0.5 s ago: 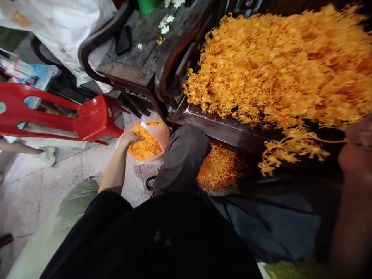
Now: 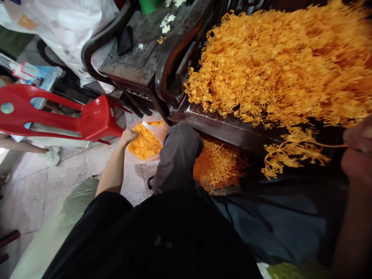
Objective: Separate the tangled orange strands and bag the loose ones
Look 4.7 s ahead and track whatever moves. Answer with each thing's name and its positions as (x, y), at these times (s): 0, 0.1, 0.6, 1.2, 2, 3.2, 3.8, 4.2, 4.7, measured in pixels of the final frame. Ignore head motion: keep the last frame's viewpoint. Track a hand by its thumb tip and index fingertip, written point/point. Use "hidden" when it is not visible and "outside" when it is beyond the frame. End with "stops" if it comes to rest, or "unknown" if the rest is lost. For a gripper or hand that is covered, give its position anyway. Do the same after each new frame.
tangled orange strand bunch: hidden hidden (294, 178) (337, 144) outside outside (362, 150) (322, 149) (276, 171)
left hand: (141, 137)/(139, 137) (142, 136)/(139, 137) (207, 97)/(183, 117) outside/(347, 46) (325, 99)/(363, 80) (370, 118)/(324, 126) (353, 130)/(329, 132) (327, 115)/(307, 122) unknown

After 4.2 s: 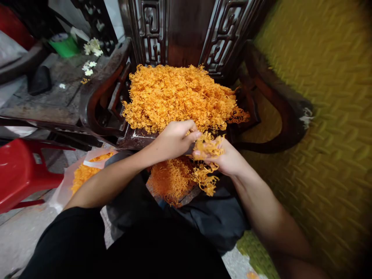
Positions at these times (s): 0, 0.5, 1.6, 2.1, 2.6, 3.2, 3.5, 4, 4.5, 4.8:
tangled orange strand bunch: (207, 155) (195, 177) (203, 143) (211, 167) (198, 153) (194, 151) (197, 154) (204, 144) stops
right hand: (191, 158)/(207, 161) (186, 172)/(177, 166) (200, 139)/(201, 139) (209, 139)/(217, 140) (190, 143)/(197, 146) (205, 135)/(200, 131) (206, 135)/(211, 129) (210, 138)/(216, 117) (211, 137)/(217, 124) (214, 132)/(223, 129)

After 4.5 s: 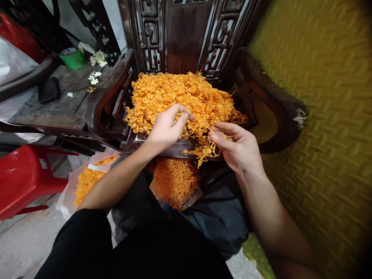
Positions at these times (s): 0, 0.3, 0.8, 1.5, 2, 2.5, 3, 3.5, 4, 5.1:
tangled orange strand bunch: (205, 146) (204, 146) (202, 142) (203, 141) (204, 140) (216, 135) (204, 139) (219, 146) (248, 125) hidden
left hand: (189, 112)/(192, 113) (211, 145)/(204, 141) (213, 141)/(211, 139) (201, 128)/(203, 122) (209, 144)/(201, 142) (204, 142)/(199, 145) (212, 134)/(210, 132) (174, 91)/(177, 100) (195, 134)/(199, 137) (155, 94)/(152, 112)
right hand: (210, 138)/(216, 126) (213, 133)/(222, 131) (213, 136)/(226, 137) (217, 134)/(228, 134) (211, 134)/(218, 131) (236, 120)/(240, 118) (225, 123)/(209, 119) (221, 135)/(229, 130) (258, 124)/(288, 85) (185, 135)/(170, 120)

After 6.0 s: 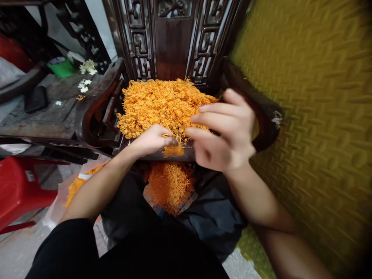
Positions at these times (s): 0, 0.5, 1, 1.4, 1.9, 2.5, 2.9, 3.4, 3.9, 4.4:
tangled orange strand bunch: (174, 143) (172, 147) (191, 133) (175, 135) (169, 145) (166, 132) (190, 128) (185, 144) (170, 163) (173, 150)
left hand: (177, 141)/(171, 146) (176, 141)/(166, 147) (169, 127)/(163, 127) (171, 131)/(161, 137) (173, 129)/(167, 130) (116, 78)/(132, 100) (142, 85)/(148, 99) (155, 94)/(158, 105) (152, 88)/(147, 100) (149, 111)/(149, 106)
right hand: (186, 134)/(179, 124) (175, 141)/(174, 135) (188, 116)/(186, 114) (188, 118)/(188, 107) (170, 134)/(171, 137) (179, 125)/(177, 131) (194, 115)/(195, 116) (188, 128)/(183, 133) (163, 144)/(173, 155) (174, 147)/(166, 140)

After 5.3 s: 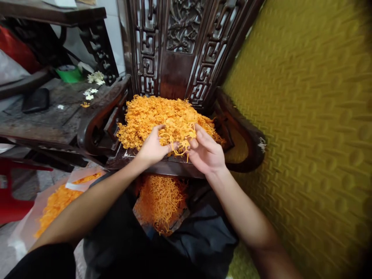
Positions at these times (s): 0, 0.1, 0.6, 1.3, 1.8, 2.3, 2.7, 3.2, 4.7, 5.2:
tangled orange strand bunch: (181, 136) (185, 130) (192, 132) (178, 142) (173, 141) (174, 146) (185, 139) (178, 149) (179, 165) (186, 166)
left hand: (176, 144)/(166, 128) (172, 147)/(170, 139) (145, 141)/(137, 142) (174, 162)/(165, 168) (169, 138)/(168, 126) unknown
right hand: (195, 133)/(189, 126) (201, 132)/(195, 124) (195, 138)/(200, 131) (177, 140)/(189, 134) (175, 143)/(178, 140) (177, 145)/(181, 148) (190, 140)/(192, 143) (182, 152)/(190, 158) (177, 155)/(182, 166) (182, 156)/(184, 164)

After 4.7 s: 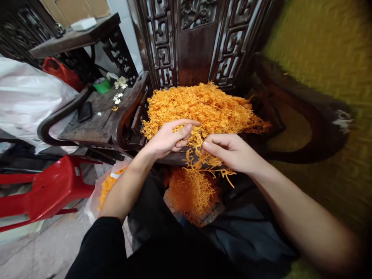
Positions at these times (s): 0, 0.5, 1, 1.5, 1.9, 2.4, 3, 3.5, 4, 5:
tangled orange strand bunch: (203, 153) (212, 155) (213, 156) (221, 140) (207, 136) (220, 135) (217, 131) (213, 138) (200, 142) (203, 139)
left hand: (200, 125)/(198, 129) (188, 111)/(187, 111) (206, 150)/(201, 148) (166, 117)/(170, 118) (207, 144)/(205, 130) (209, 151)/(203, 151) (201, 129)/(200, 123) (196, 128)/(202, 124) (206, 139)/(202, 135) (195, 130)/(189, 131)
right hand: (200, 143)/(208, 155) (206, 144)/(210, 153) (202, 148)/(210, 156) (229, 123)/(227, 132) (207, 129)/(207, 126) (222, 121)/(236, 121) (227, 128)/(236, 126) (221, 136)/(226, 133) (204, 136)/(209, 132) (207, 131)/(205, 132)

